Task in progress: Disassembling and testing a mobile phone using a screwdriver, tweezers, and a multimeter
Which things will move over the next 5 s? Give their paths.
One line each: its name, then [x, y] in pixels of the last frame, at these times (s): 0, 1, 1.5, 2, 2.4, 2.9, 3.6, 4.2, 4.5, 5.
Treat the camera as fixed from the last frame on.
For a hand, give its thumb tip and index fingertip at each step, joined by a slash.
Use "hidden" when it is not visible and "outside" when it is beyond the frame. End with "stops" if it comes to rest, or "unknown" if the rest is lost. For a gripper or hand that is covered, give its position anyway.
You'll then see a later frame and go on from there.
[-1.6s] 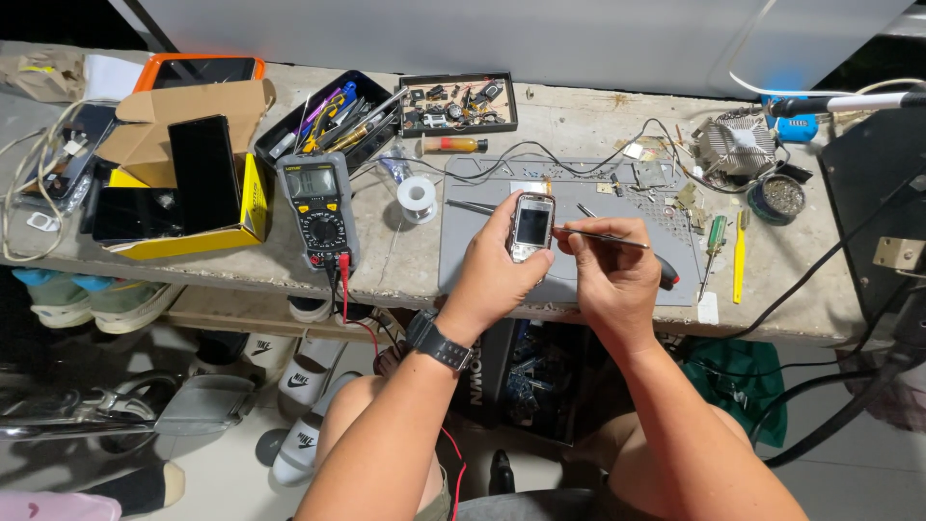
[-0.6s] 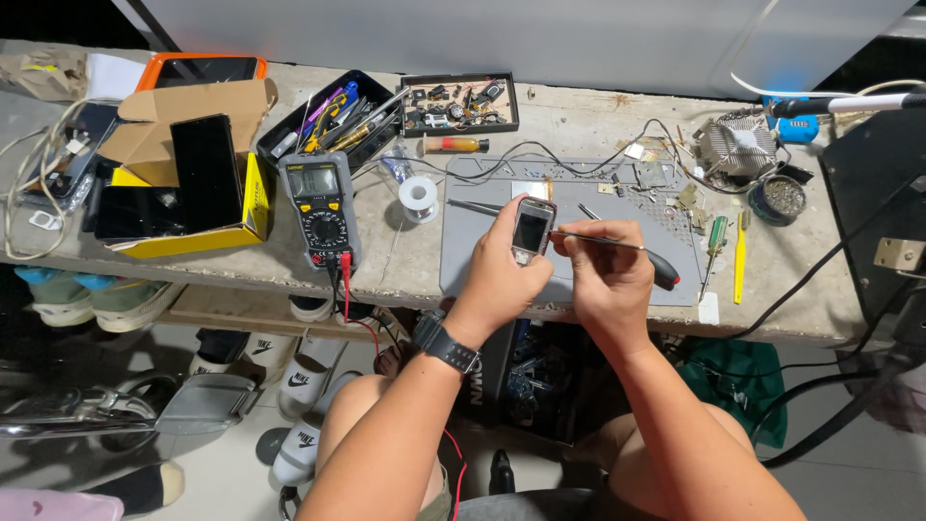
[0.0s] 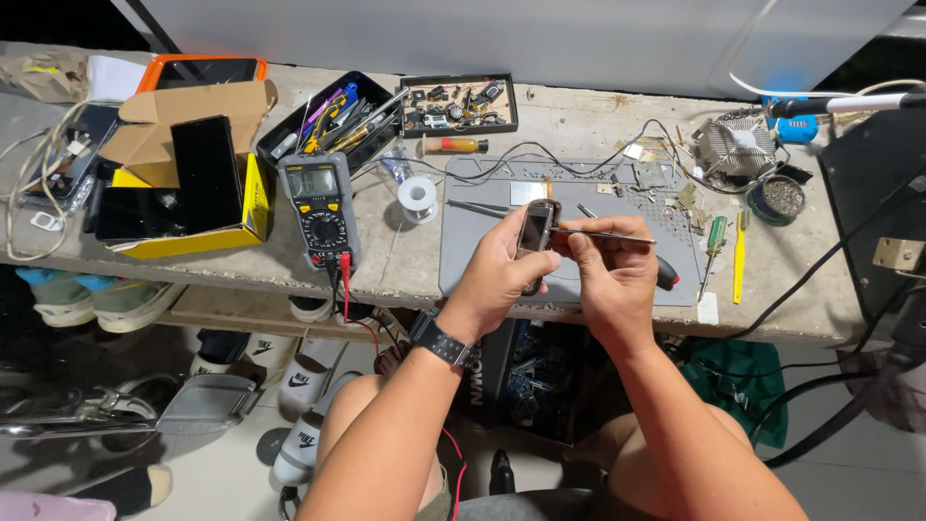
dark red phone housing: [537, 245] [506, 225] [515, 225] [524, 230] [518, 224] [521, 224] [517, 218] [520, 222] stops
phone circuit board with screen: [534, 240] [506, 225] [513, 225] [520, 229] [517, 224] [520, 224] hidden hidden hidden hidden
silver metal tweezers: [605, 234] [592, 244] [583, 249] [586, 241] [592, 249] [592, 248] [615, 254] [600, 264] [597, 265] [582, 275]
left hand: [557, 259]/[550, 204] [528, 222]/[511, 195] [534, 222]/[514, 191] [537, 230]/[534, 208] [536, 216]/[521, 209] [537, 217]/[523, 205] [492, 204]/[548, 192] [487, 210]/[553, 195] [488, 211]/[553, 196] [492, 194]/[549, 193]
right hand: [579, 231]/[589, 227] [560, 245]/[574, 237] [549, 254]/[563, 244] [555, 248]/[564, 237] [557, 256]/[569, 248] [560, 254]/[571, 248] [584, 260]/[597, 251] [568, 265]/[584, 257] [564, 267]/[581, 258] [544, 273]/[559, 267]

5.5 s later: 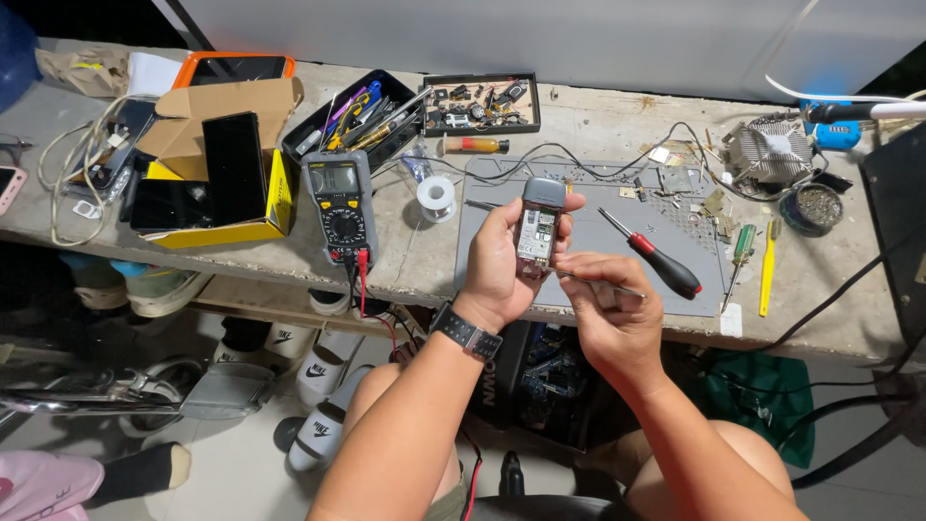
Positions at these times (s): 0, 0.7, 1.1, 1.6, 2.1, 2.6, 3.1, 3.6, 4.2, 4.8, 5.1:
silver metal tweezers: [605, 284] [602, 271] [606, 270] [610, 280] [612, 278] [634, 265] [628, 265] [612, 273] [609, 258] [625, 253] [645, 247]
left hand: [513, 197]/[572, 195] [513, 199]/[572, 195] [516, 202]/[572, 199] [510, 203]/[566, 196] [506, 191]/[563, 182] [512, 189]/[560, 184] [564, 209]/[546, 198] [555, 211]/[532, 196] [548, 215]/[540, 207] [540, 210]/[550, 184] [528, 212]/[530, 175]
right hand: [560, 276]/[575, 274] [571, 276]/[587, 268] [579, 274]/[592, 264] [567, 275]/[582, 274] [564, 278]/[578, 273] [602, 262]/[615, 258] [601, 264]/[611, 258] [577, 267]/[584, 265] [582, 260]/[589, 254] [600, 254]/[606, 247] [621, 245]/[628, 240]

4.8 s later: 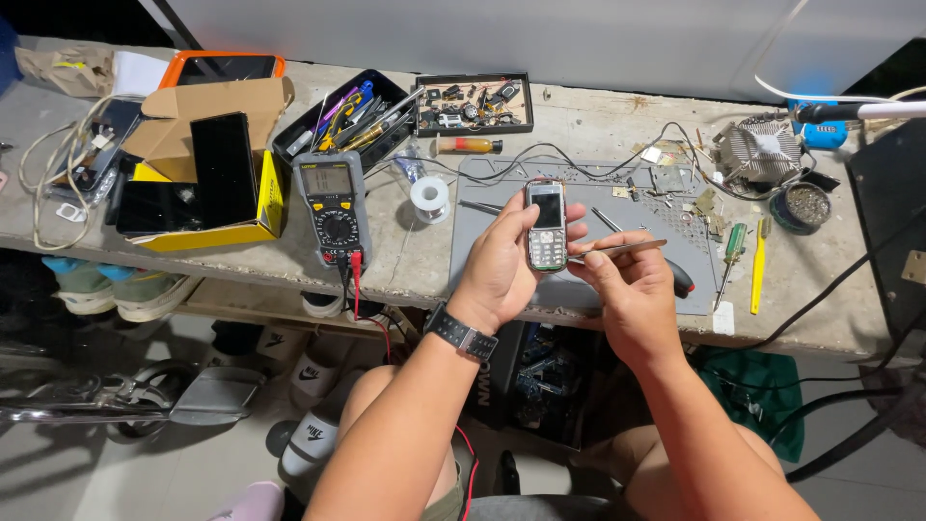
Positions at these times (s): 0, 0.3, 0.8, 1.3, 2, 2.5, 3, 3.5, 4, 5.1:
dark red phone housing: [546, 227] [528, 222] [559, 249] [540, 232] [531, 234] [540, 238] [543, 240] [542, 244] [542, 246] [567, 247]
phone circuit board with screen: [546, 229] [528, 224] [559, 249] [540, 232] [531, 232] [540, 237] [543, 238] [542, 241] [539, 243] [566, 244]
silver metal tweezers: [619, 250] [639, 244] [678, 234] [645, 245] [610, 265] [616, 261] [612, 262] [608, 262] [609, 256] [649, 247]
left hand: [534, 207]/[544, 181] [523, 210]/[524, 172] [560, 256]/[575, 201] [544, 215]/[534, 203] [499, 194]/[538, 210] [508, 193]/[550, 216] [514, 195]/[556, 218] [527, 203]/[551, 215] [531, 203]/[559, 225] [582, 293]/[584, 231]
right hand: [594, 252]/[600, 244] [615, 242]/[622, 237] [646, 233]/[661, 226] [616, 243]/[629, 235] [578, 268]/[592, 259] [585, 261]/[598, 254] [578, 258]/[588, 254] [574, 265]/[587, 256] [578, 257]/[591, 249] [611, 239]/[628, 235]

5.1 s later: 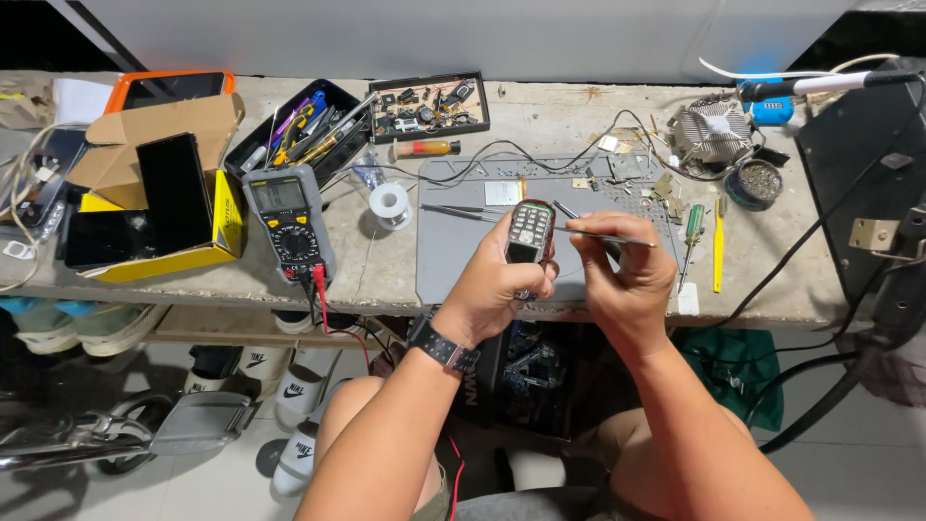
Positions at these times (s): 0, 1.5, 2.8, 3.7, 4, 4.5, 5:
dark red phone housing: [530, 243] [520, 232] [474, 229] [469, 224] [478, 219] stops
phone circuit board with screen: [528, 240] [581, 226] [541, 235] [515, 258] stops
silver metal tweezers: [608, 237] hidden [588, 225] hidden hidden hidden hidden
left hand: [548, 288]/[545, 226] [567, 270]/[528, 186] [430, 185]/[493, 185] [440, 192]/[483, 179] [442, 191]/[484, 183] [446, 193]/[486, 190] [447, 193]/[490, 190]
right hand: [570, 231]/[585, 227] [596, 216]/[596, 229] [561, 224]/[563, 224] [528, 260]/[508, 235] [502, 286]/[491, 252] [505, 275]/[486, 249] [505, 278]/[486, 255]

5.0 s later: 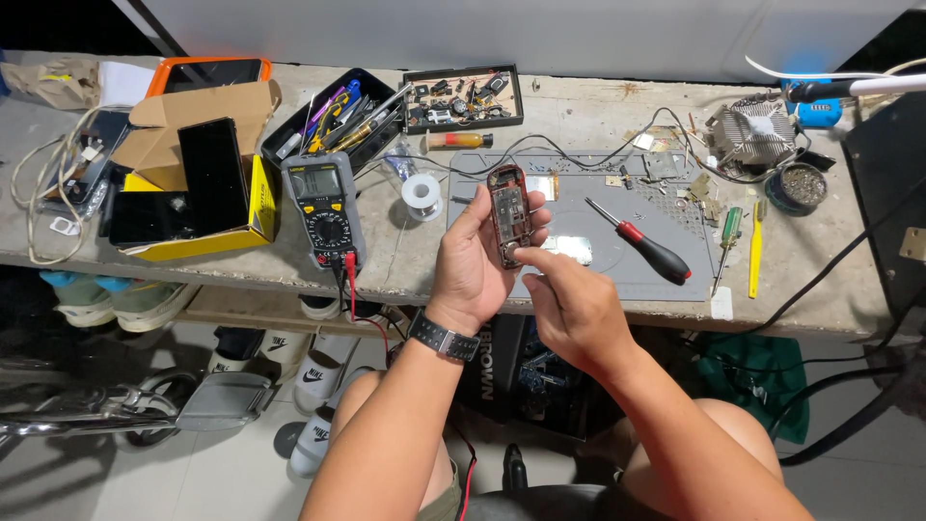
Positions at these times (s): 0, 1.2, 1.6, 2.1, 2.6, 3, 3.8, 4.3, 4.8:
dark red phone housing: [511, 217] [499, 220] [478, 238] [479, 251] [466, 254] stops
phone circuit board with screen: [564, 250] [564, 250] [564, 250] [550, 237] [557, 237] stops
silver metal tweezers: hidden hidden [573, 237] [584, 235] [594, 232] stops
red multimeter probe: hidden hidden hidden hidden outside outside [412, 519] [502, 356] [573, 313]
black multimeter probe: hidden hidden hidden hidden outside outside [396, 489] [487, 345] [363, 308]
left hand: [475, 186]/[518, 184] [469, 185]/[508, 189] [472, 241]/[481, 218] [479, 243]/[461, 225] [435, 237]/[432, 242] [407, 416]/[399, 414] [419, 444]/[403, 448] [517, 317]/[489, 314] [295, 295]/[330, 289]
right hand: [532, 273]/[513, 249] [581, 249]/[559, 224] [572, 242]/[563, 233] [552, 240]/[538, 225] [473, 327]/[463, 323] [467, 353]/[454, 357] [462, 395]/[452, 393] [528, 351]/[517, 341] [573, 286]/[559, 282]

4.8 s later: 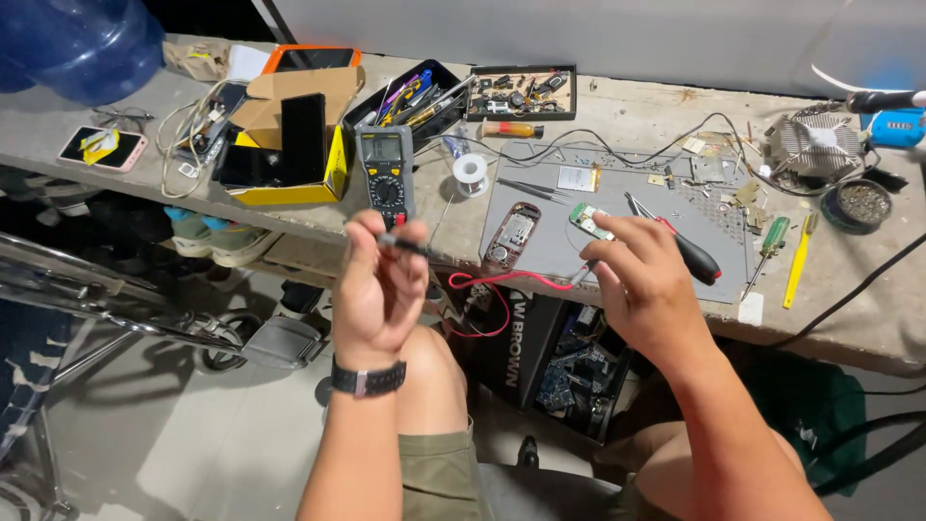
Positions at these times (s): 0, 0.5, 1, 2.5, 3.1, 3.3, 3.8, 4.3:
red multimeter probe: [587, 269] [553, 261] [522, 241] stops
black multimeter probe: [401, 243] [428, 235] [442, 233] stops
left hand: [349, 227]/[378, 227] [445, 232]/[448, 229] [471, 238]/[467, 234] stops
right hand: [599, 258]/[587, 253] [531, 267]/[533, 261] [511, 242]/[516, 233] stops

